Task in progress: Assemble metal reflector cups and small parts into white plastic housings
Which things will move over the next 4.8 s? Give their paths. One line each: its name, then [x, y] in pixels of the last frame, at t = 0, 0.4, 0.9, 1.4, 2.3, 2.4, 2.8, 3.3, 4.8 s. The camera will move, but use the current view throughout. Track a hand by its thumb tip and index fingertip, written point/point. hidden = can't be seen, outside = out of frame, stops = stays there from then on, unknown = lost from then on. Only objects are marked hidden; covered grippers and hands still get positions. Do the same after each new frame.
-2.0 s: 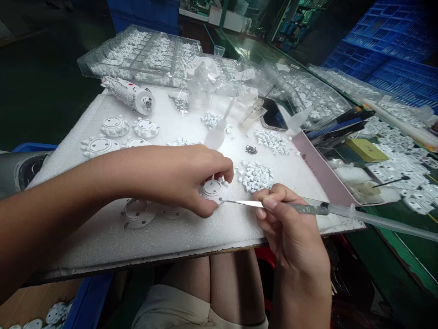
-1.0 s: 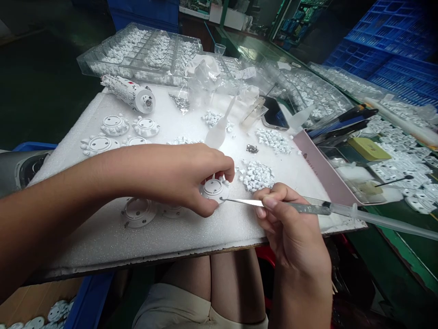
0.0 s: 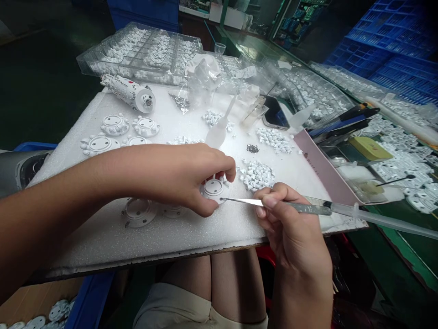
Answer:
round white plastic housing: [215, 189] [214, 189] [214, 189] [214, 189] [215, 189] [214, 189] [213, 189] [213, 189] [194, 137]
left hand: [215, 203]/[227, 185] [215, 203]/[227, 185] [216, 201]/[226, 184] [215, 202]/[227, 185] [215, 203]/[227, 185] [215, 204]/[227, 185] [214, 204]/[234, 174] [214, 202]/[233, 175] [205, 155]/[203, 114]
right hand: [260, 195]/[271, 208] [259, 194]/[269, 208] [262, 194]/[273, 208] [262, 195]/[271, 208] [260, 193]/[269, 207] [259, 193]/[268, 207] [258, 194]/[267, 206] [262, 195]/[270, 207] [276, 196]/[281, 204]

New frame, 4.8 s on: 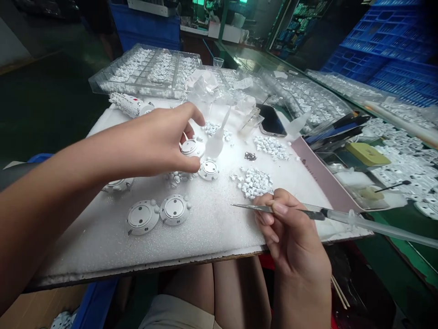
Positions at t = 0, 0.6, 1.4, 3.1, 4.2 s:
metal tweezers: [277, 210] [290, 214] [311, 227] [269, 182] [271, 183]
round white plastic housing: [192, 148] [191, 149] [211, 169] stops
left hand: [202, 165]/[200, 127] [205, 161]/[203, 136] [202, 223]/[208, 192] [168, 222]/[196, 205] [170, 221]/[195, 205]
right hand: [269, 203]/[275, 211] [287, 206]/[287, 217] [301, 211]/[300, 219] [260, 173]/[259, 175] [261, 173]/[259, 174]

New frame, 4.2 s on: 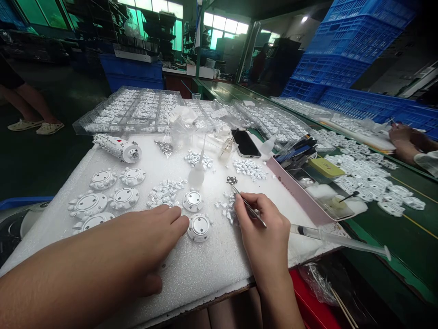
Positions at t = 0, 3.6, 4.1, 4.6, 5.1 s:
metal tweezers: [249, 207] [256, 213] [255, 251] [240, 262] [239, 260]
right hand: [239, 199]/[238, 200] [243, 202]/[243, 204] [236, 239]/[243, 246] [219, 251]/[224, 259] [220, 251]/[224, 259]

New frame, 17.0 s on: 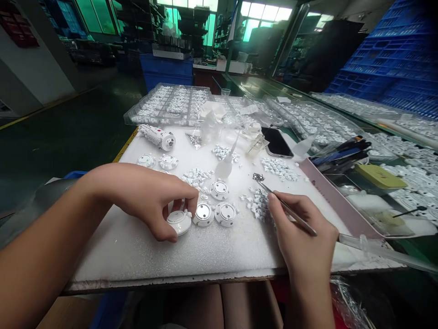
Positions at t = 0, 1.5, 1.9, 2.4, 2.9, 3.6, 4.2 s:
metal tweezers: [286, 208] [281, 194] [267, 234] [240, 245] stops
right hand: [272, 197]/[273, 198] [265, 185]/[266, 188] [243, 225]/[246, 224] [222, 243]/[226, 247] stops

